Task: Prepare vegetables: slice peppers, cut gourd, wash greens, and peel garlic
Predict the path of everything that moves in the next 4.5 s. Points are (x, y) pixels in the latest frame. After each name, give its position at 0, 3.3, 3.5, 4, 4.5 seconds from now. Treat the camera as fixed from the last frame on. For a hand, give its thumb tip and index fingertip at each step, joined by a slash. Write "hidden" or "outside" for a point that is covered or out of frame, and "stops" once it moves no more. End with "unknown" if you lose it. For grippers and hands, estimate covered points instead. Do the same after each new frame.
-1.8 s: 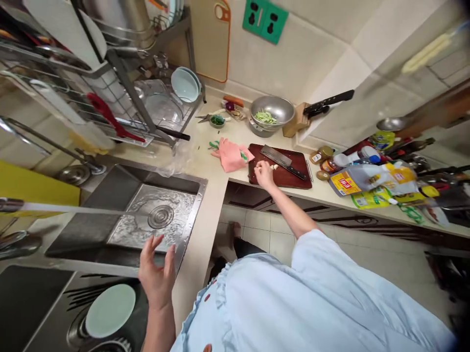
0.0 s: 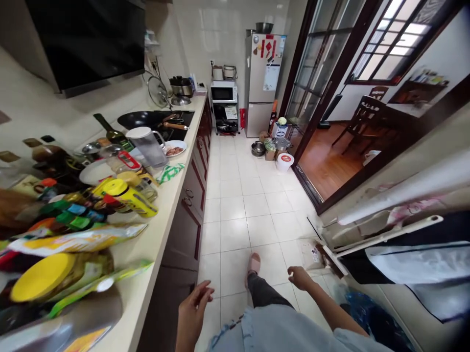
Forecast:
clear plastic bag: (281, 144) (275, 120) (274, 121) (275, 117) (276, 117)
left hand: (209, 290)/(209, 282) (263, 140)/(261, 141) (262, 140)/(261, 141) (263, 135)/(265, 138) (263, 133)/(265, 135)
right hand: (292, 278)/(288, 277) (268, 144)/(266, 145) (268, 147)/(268, 148) (275, 145)/(274, 145) (276, 148)/(276, 147)

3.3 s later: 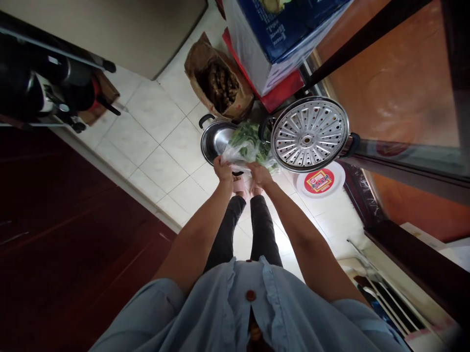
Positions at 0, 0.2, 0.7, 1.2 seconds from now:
clear plastic bag: (245, 152) (241, 151) (234, 149) (240, 154)
large bunch of leafy greens: (250, 143) (250, 144) (248, 149) (242, 153)
left hand: (228, 160)/(223, 155) (228, 162)/(225, 160) (220, 157)/(235, 160) (217, 167)/(233, 174)
right hand: (254, 171)/(248, 168) (258, 170)/(256, 167) (277, 159)/(276, 164) (283, 162)/(284, 162)

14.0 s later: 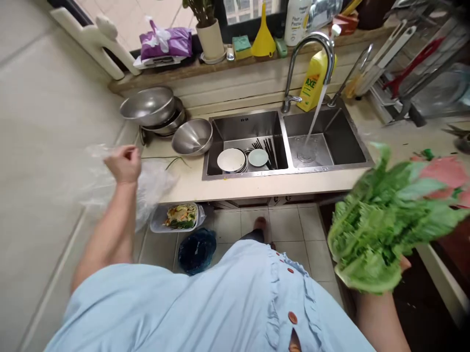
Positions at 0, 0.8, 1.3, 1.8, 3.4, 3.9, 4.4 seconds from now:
clear plastic bag: (132, 186) (161, 179) stops
large bunch of leafy greens: (382, 225) (336, 155) (397, 141) (386, 145) stops
small bunch of leafy greens: hidden (294, 140) (283, 128) (315, 107) (291, 133) (306, 140) (312, 140)
left hand: (141, 152)/(143, 150) (293, 158)/(296, 155) (301, 137)/(292, 140) (325, 127)/(316, 131) (318, 142)/(310, 141) (304, 154)/(300, 152) (310, 146)/(309, 147)
right hand: (377, 242)/(358, 224) (339, 167)/(328, 166) (395, 156)/(412, 152) unknown

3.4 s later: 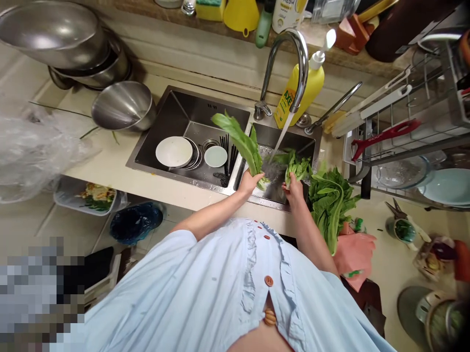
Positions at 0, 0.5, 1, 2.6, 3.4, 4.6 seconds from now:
small bunch of leafy greens: (248, 150) (272, 157) (274, 160) (258, 152) (263, 163) (261, 179)
left hand: (267, 173)/(261, 168) (262, 173)/(261, 169) (269, 168)/(269, 168) (264, 163)/(262, 168) (275, 171)/(271, 179) (266, 177)/(262, 172)
right hand: (287, 170)/(284, 174) (274, 179)/(278, 179) (270, 168)/(269, 172) unknown

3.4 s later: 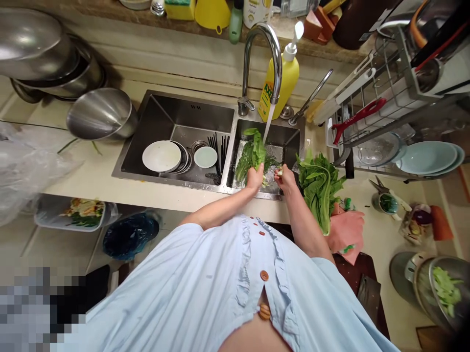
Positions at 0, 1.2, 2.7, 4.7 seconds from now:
large bunch of leafy greens: (319, 186) (319, 186) hidden (241, 130)
small bunch of leafy greens: (252, 156) (250, 171) stops
left hand: (264, 163)/(261, 171) (256, 169)/(251, 165) (276, 214)/(275, 213) (247, 163)/(245, 155)

